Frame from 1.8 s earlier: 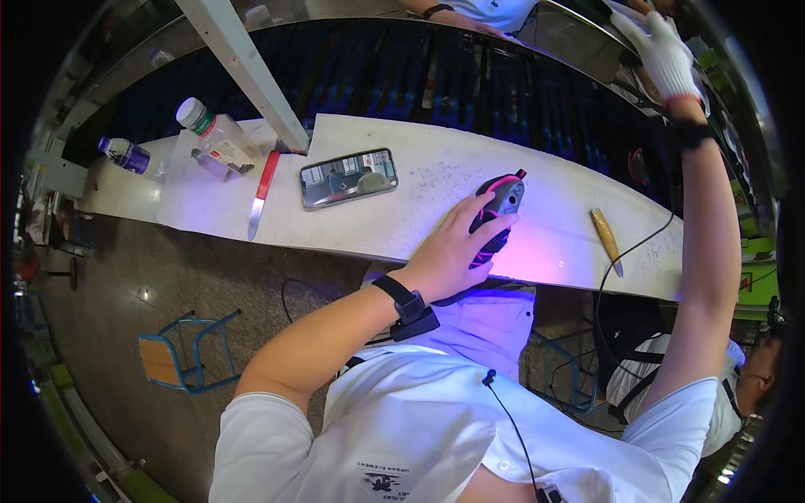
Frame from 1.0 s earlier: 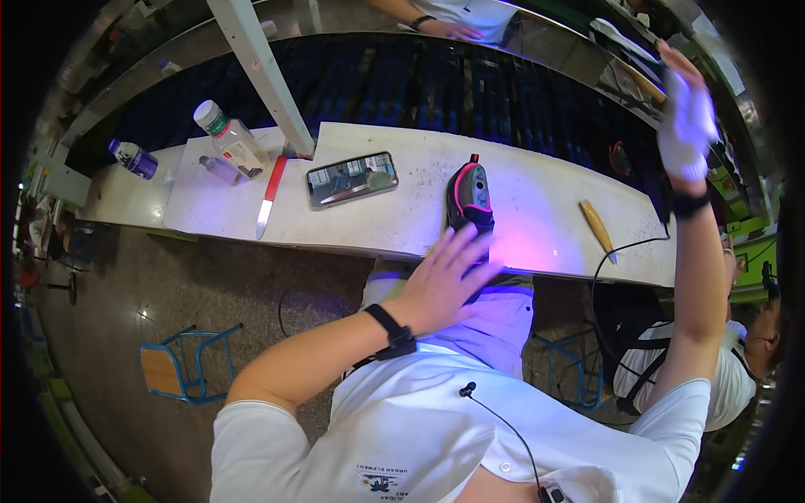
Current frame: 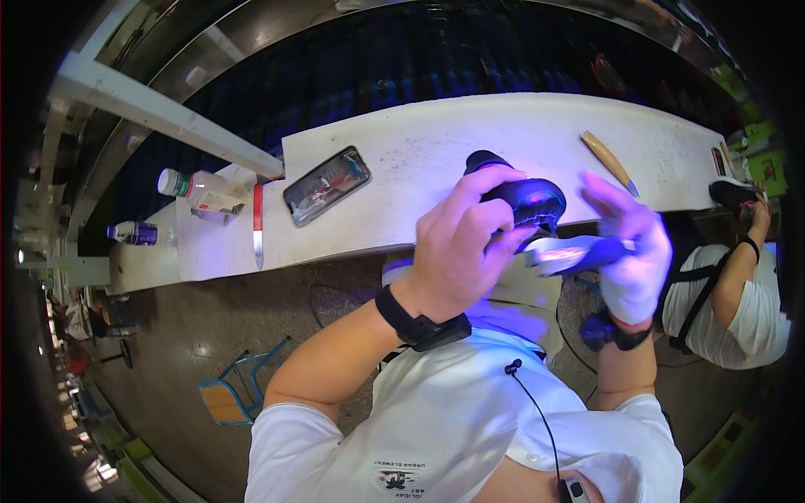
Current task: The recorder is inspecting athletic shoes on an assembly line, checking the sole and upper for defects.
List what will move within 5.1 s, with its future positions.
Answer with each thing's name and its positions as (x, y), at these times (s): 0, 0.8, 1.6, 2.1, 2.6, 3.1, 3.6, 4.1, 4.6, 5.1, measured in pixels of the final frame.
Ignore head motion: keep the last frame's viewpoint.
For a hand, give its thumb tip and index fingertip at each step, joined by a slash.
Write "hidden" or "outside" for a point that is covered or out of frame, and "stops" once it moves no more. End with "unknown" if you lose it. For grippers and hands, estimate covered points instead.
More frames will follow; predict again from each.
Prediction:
black shoe upper with pink laces: (516, 195) (518, 237) (468, 224) (431, 240) (413, 244) (545, 214) (558, 226) (540, 212) (447, 165) (483, 162)
white and black shoe sole: (579, 253) (532, 282) (471, 272) (438, 283) (426, 277) (554, 257) (569, 266) (541, 235) (516, 186) (555, 157)
left hand: (527, 227)/(505, 211) (505, 303)/(463, 277) (421, 258)/(423, 226) (420, 305)/(407, 258) (412, 295)/(377, 220) (504, 280)/(511, 234) (544, 281)/(531, 252) (505, 240)/(505, 212) (473, 214)/(475, 124) (485, 210)/(475, 137)
right hand: (615, 265)/(615, 229) (523, 297)/(554, 271) (466, 285)/(496, 256) (451, 279)/(480, 238) (435, 273)/(454, 255) (570, 304)/(591, 212) (577, 291)/(593, 237) (569, 263)/(573, 247) (583, 167)/(545, 179) (574, 101)/(540, 98)

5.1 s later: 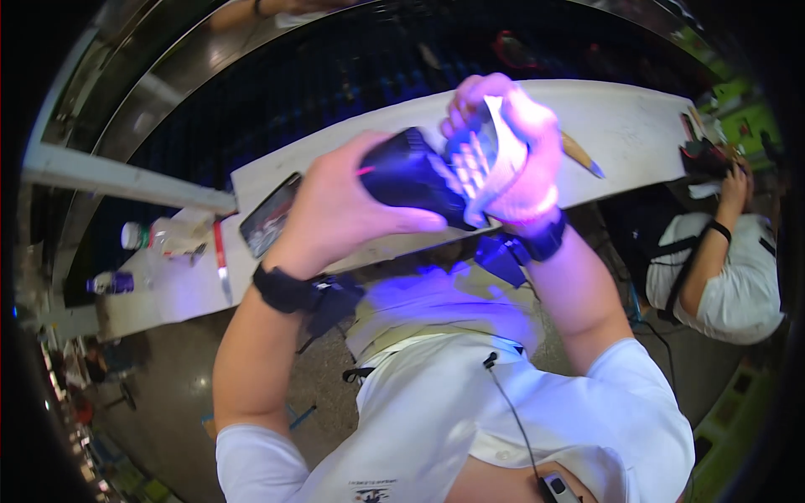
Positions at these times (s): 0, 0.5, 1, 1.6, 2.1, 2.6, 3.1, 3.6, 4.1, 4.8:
black shoe upper with pink laces: (413, 179) (442, 150) (544, 257) (404, 243) hidden hidden hidden hidden hidden hidden
white and black shoe sole: (488, 161) (473, 140) (560, 237) (428, 277) hidden hidden hidden hidden hidden hidden
black shoe upper with pink laces: (514, 52) (514, 52) (514, 52) (514, 52) (514, 52) (488, 94) (459, 141) (431, 187) (438, 198) (463, 193)
left hand: (424, 226)/(406, 150) (468, 181)/(426, 129) (507, 270)/(500, 220) (391, 290)/(367, 256) (357, 237)/(308, 187) (373, 223)/(357, 199) (384, 221)/(372, 201) (283, 133)/(358, 124) (453, 227)/(404, 190) (492, 232)/(449, 176)
right hand: (503, 95)/(464, 98) (461, 87)/(431, 92) (572, 263)/(524, 194) (443, 280)/(444, 202) unknown

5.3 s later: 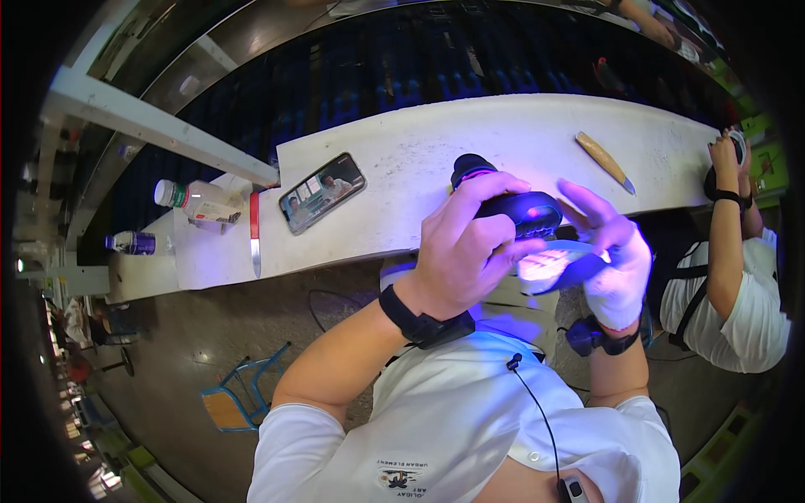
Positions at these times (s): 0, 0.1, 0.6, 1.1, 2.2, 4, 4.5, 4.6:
black shoe upper with pink laces: (509, 205) (517, 214) (479, 234) (469, 249) (400, 253) (526, 245) (536, 225) (541, 223)
white and black shoe sole: (560, 267) (552, 266) (541, 271) (545, 280) (424, 277) (543, 265) (549, 231) (544, 230)
left hand: (536, 245)/(504, 226) (527, 255)/(513, 238) (511, 315)/(463, 269) (502, 311)/(464, 254) (397, 309)/(377, 268) (530, 288)/(506, 257) (518, 256)/(513, 226) (510, 243)/(509, 215)
right hand: (587, 289)/(596, 245) (571, 284)/(574, 246) (523, 295)/(541, 266) (506, 307)/(543, 280) (437, 273)/(456, 243) (553, 306)/(577, 255) (578, 256)/(583, 244) (580, 250)/(588, 235)

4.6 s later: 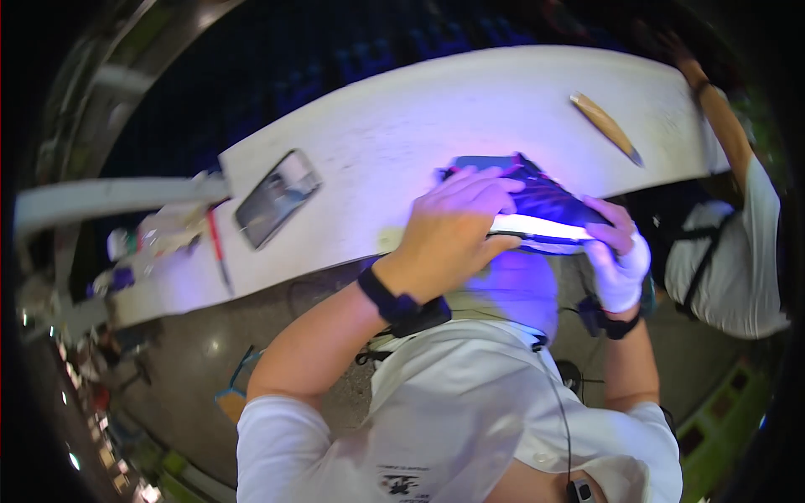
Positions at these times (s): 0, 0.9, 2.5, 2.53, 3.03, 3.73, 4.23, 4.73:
black shoe upper with pink laces: (535, 195) (411, 172) (398, 239) (399, 235) hidden hidden hidden hidden
white and black shoe sole: (538, 233) (514, 136) (426, 270) (427, 267) hidden hidden hidden hidden
black shoe upper with pink laces: hidden outside outside outside outside outside outside (495, 13)
left hand: (498, 237)/(495, 206) (428, 227)/(400, 141) (382, 300)/(346, 254) (379, 296)/(344, 249) (361, 299)/(293, 231) (350, 294)/(312, 258) (410, 155)/(385, 110) (520, 14)/(476, 18)
right hand: (582, 242)/(592, 225) (549, 50)/(507, 52) (448, 276)/(452, 187) (452, 271)/(448, 186) unknown

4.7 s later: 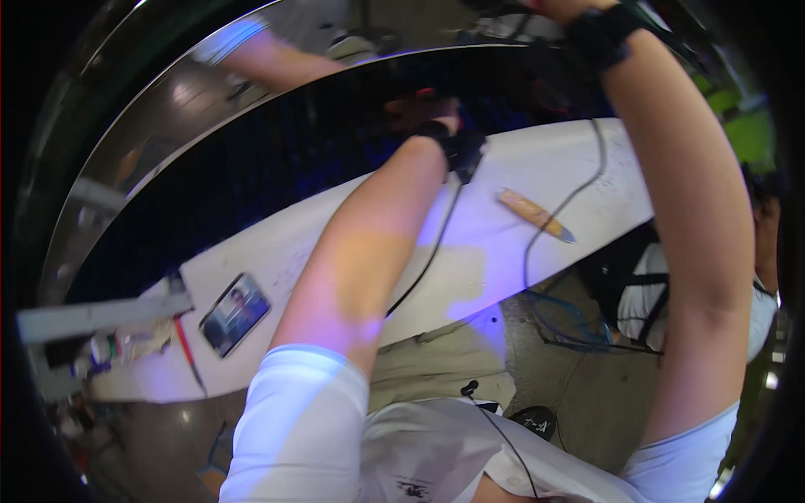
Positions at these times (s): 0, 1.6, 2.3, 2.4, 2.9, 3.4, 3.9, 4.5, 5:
black shoe upper with pink laces: (425, 108) (370, 454) (411, 482) (414, 482) (417, 453) (374, 435) (338, 421) (324, 439) (407, 400)
white and black shoe sole: hidden (496, 362) (410, 425) (410, 425) (385, 429) (339, 434) (327, 416) (363, 426) (450, 405)
left hand: (452, 98)/(410, 106) (416, 366)/(383, 366) (400, 466)/(360, 434) (400, 466)/(359, 435) (357, 474)/(344, 428) (371, 471)/(330, 416) (317, 441)/(293, 403) (335, 441)/(310, 380) (416, 393)/(400, 377)
right hand: outside (537, 403)/(540, 349) (413, 445)/(443, 417) (412, 445)/(443, 417) (386, 441)/(416, 414) (371, 412)/(371, 397) (356, 369)/(368, 358) (373, 395)/(393, 368) (437, 464)/(437, 410)

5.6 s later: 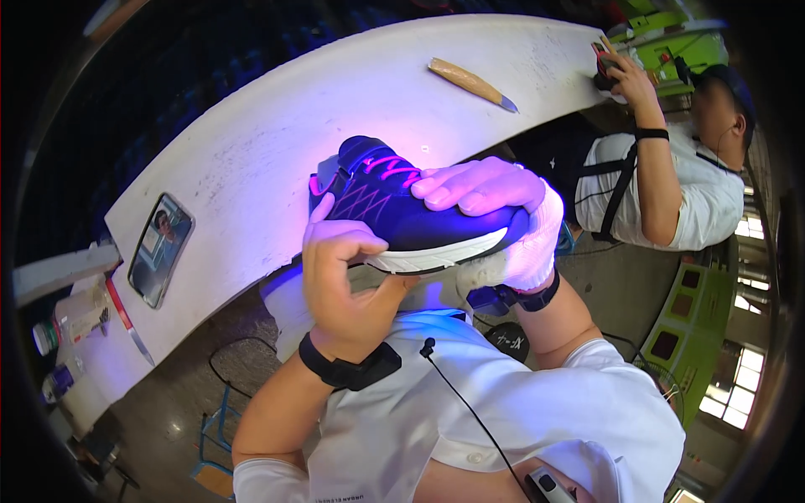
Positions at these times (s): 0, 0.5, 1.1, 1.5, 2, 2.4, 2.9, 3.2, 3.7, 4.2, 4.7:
black shoe upper with pink laces: (396, 211) (404, 179) (241, 200) (312, 180) (261, 166) (408, 136) (421, 210) (299, 245) hidden hidden hidden
white and black shoe sole: (434, 258) (426, 208) (338, 173) (379, 149) (314, 129) (438, 113) (461, 252) (341, 267) hidden hidden hidden
left hand: (419, 267)/(378, 248) (382, 231)/(373, 199) (308, 249)/(243, 132) (379, 247)/(305, 114) (320, 188)/(258, 144) (436, 195)/(361, 105) (406, 291)/(427, 163) (308, 313)/(246, 267) (286, 251)/(206, 205) (262, 219)/(243, 203) (280, 216)/(269, 203)
right hand: (457, 287)/(464, 206) (452, 215)/(453, 170) (426, 102)/(385, 133) (342, 132)/(310, 103) (265, 42)/(237, 66) (447, 79)/(383, 58) (474, 300)/(451, 162) (371, 255)/(346, 175) unknown

